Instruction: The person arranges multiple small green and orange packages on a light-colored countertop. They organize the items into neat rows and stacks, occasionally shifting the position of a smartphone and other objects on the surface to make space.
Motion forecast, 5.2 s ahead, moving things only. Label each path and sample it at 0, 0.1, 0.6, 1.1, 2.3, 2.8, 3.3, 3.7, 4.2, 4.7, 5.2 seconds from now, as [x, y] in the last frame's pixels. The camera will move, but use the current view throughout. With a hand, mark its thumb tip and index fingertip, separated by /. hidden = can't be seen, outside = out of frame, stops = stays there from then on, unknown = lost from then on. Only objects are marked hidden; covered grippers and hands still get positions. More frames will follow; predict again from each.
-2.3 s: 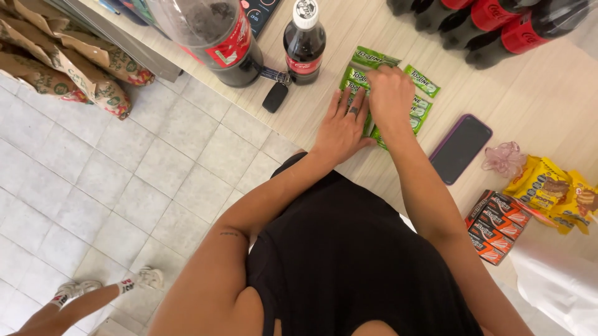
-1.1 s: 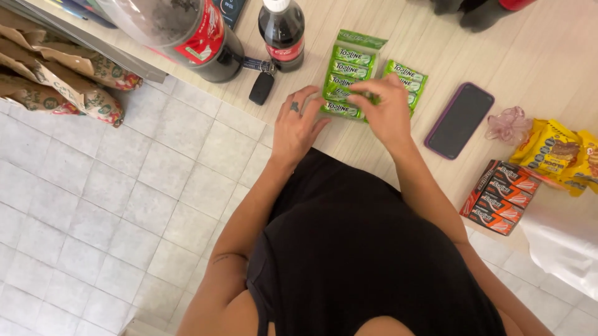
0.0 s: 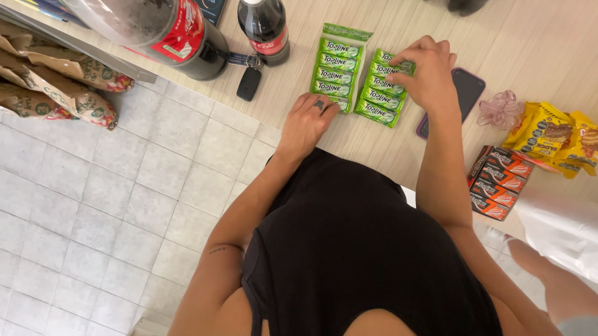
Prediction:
green Topline gum pack: [394, 61] [393, 62] [332, 88] stops
green Topline gum pack: hidden hidden [395, 60] [393, 60] [341, 56] [339, 56] [340, 61] [339, 63] [338, 77] stops
green Topline gum pack: hidden hidden hidden hidden hidden [393, 58] [393, 59] [395, 60] [393, 61] [337, 62] [337, 61]
left hand: [326, 105]/[334, 109] [325, 103]/[332, 110] [317, 103]/[328, 111] [327, 111]/[329, 87] [335, 121]/[328, 107] [319, 70]/[333, 68] [319, 64]/[334, 58] [323, 66]/[341, 57] [321, 72]/[335, 75] [307, 82]/[321, 74] [298, 90]/[322, 78]
right hand: [384, 78]/[389, 67] [385, 78]/[391, 69] [328, 83]/[332, 87] [398, 57]/[400, 48] [336, 75]/[336, 75] [399, 58]/[405, 49] [397, 64]/[401, 61] [394, 71]/[399, 59] [394, 71]/[402, 68] [340, 59]/[340, 62] [394, 66]/[403, 53]

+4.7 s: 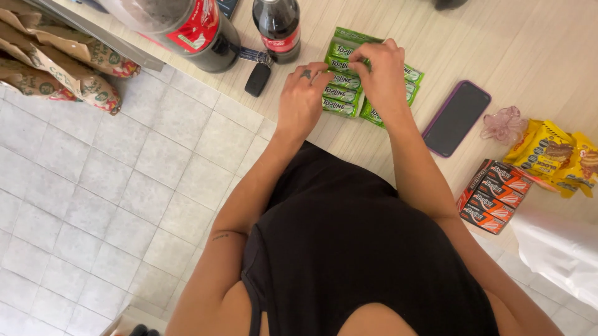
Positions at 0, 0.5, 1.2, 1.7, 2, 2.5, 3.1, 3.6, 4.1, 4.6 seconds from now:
green Topline gum pack: [405, 72] [401, 68] [354, 50] stops
green Topline gum pack: hidden hidden hidden hidden [398, 81] [395, 83] [340, 103] stops
green Topline gum pack: hidden hidden hidden hidden hidden hidden [386, 113] [393, 106] [345, 88] [343, 93]
left hand: [316, 83]/[330, 76] [306, 91]/[331, 80] [369, 106]/[364, 74] [375, 114]/[361, 70] [318, 99]/[329, 85] [318, 122]/[326, 117] [318, 120]/[330, 106] [324, 118]/[335, 111] [319, 124]/[337, 109] [337, 114]/[352, 93]
right hand: [350, 62]/[350, 66] [403, 73]/[413, 61] [358, 46]/[358, 53] [377, 49]/[377, 50] [390, 102]/[399, 84] [381, 91]/[391, 80] [379, 127]/[385, 120] [389, 123]/[404, 113] [348, 93]/[350, 91] [369, 88]/[365, 91]

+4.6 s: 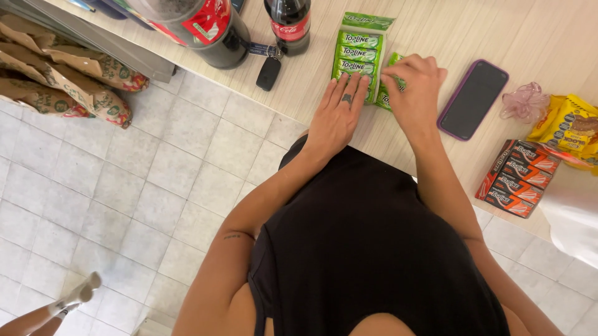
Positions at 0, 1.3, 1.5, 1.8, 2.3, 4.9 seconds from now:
green Topline gum pack: [400, 73] [357, 65] [351, 67] stops
green Topline gum pack: hidden hidden [410, 63] [404, 88] [402, 89] hidden
left hand: [351, 102]/[366, 78] [346, 107]/[363, 84] [348, 106]/[344, 68] [338, 108]/[328, 72] [323, 114]/[321, 85] [143, 280]/[144, 281]
right hand: [383, 72]/[379, 75] [357, 59]/[352, 62] [400, 61]/[400, 56] [399, 95]/[409, 79] [400, 96]/[407, 88] [328, 63]/[328, 49]

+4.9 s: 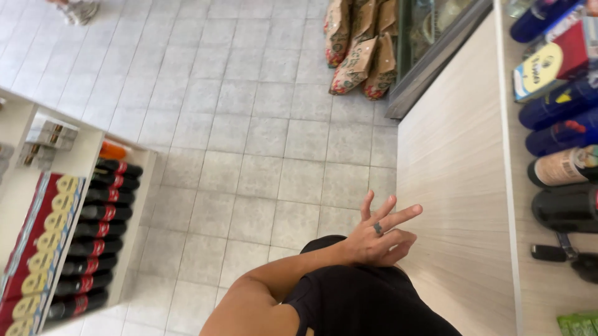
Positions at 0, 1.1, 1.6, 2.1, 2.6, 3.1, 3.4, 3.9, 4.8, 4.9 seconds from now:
left hand: [413, 239]/[409, 239] outside outside [589, 247]/outside outside outside outside outside outside outside

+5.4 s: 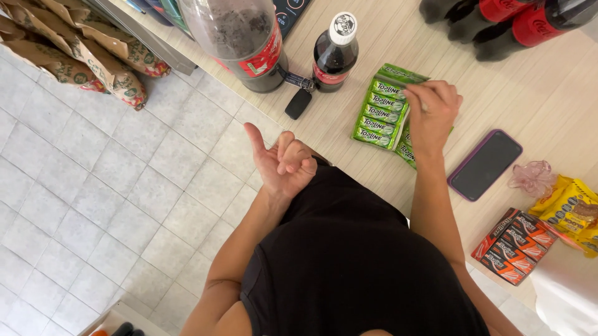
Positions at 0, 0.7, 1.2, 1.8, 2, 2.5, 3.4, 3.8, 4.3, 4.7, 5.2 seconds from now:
green Topline gum pack: hidden [439, 121] [376, 138] stops
green Topline gum pack: hidden [425, 130] [425, 130] [425, 130] [429, 127] [413, 119] [385, 127] [381, 124] stops
green Topline gum pack: hidden [417, 143] [417, 143] [417, 143] [417, 143] [417, 143] [416, 150] [390, 113] stops
green Topline gum pack: hidden [412, 158] [412, 158] [412, 158] [412, 158] [412, 158] [412, 158] [412, 158] [414, 161] [424, 153] [388, 99]
left hand: [243, 131]/[277, 161] [273, 113]/[294, 143] [365, 168]/[359, 118] [367, 144]/[368, 144] [367, 139]/[371, 140] [374, 137]/[377, 140] [376, 142]/[384, 138] [378, 142]/[384, 137] [361, 152]/[347, 106] [356, 156]/[345, 106] [352, 161]/[351, 114]
right hand: [404, 88]/[405, 89] [446, 127]/[451, 124] [385, 139]/[387, 131] [399, 135]/[398, 130] [433, 139]/[444, 126] [411, 125]/[420, 119] [413, 161]/[425, 153] [390, 112]/[398, 106] [405, 170]/[419, 159] [422, 162]/[427, 152] [390, 99]/[395, 96]

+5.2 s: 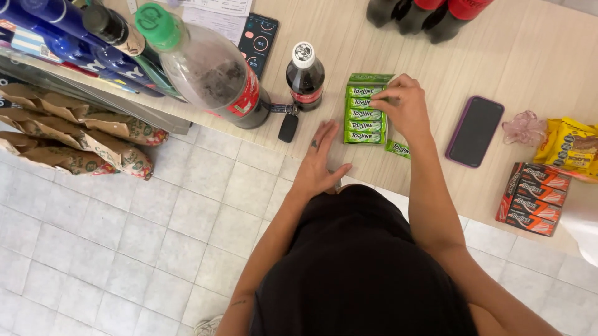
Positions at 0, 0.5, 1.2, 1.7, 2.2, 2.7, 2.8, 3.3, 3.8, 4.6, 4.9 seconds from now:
green Topline gum display box: [366, 110] [366, 110] [366, 110] [366, 110] [373, 98] [379, 99] [385, 100] [485, 171] [584, 254] [562, 202] [562, 205]
orange and black gum display box: [534, 199] [534, 199] [534, 199] [534, 199] [534, 199] [534, 199] [534, 199] [534, 199] [543, 196] [417, 140] [379, 120]
green Topline gum pack: [400, 149] [404, 159] [398, 105] [368, 94] hidden hidden hidden hidden hidden hidden hidden
left hand: [353, 165]/[339, 125] [317, 182]/[310, 145] [223, 164]/[278, 143] [339, 169]/[335, 129] [356, 144]/[331, 109] [343, 152]/[324, 117] [347, 146]/[330, 116] [483, 124]/[492, 114] [550, 169]/[538, 166] [399, 109]/[398, 114] [362, 90]/[358, 95]
right hand: [369, 102]/[372, 98] [405, 172]/[407, 161] [398, 104]/[397, 97] [394, 94]/[402, 92] [337, 125]/[399, 75] [355, 128]/[404, 77] [360, 128]/[412, 77] [454, 194]/[538, 165] [539, 264]/outside [529, 218]/outside [522, 211]/[597, 228]

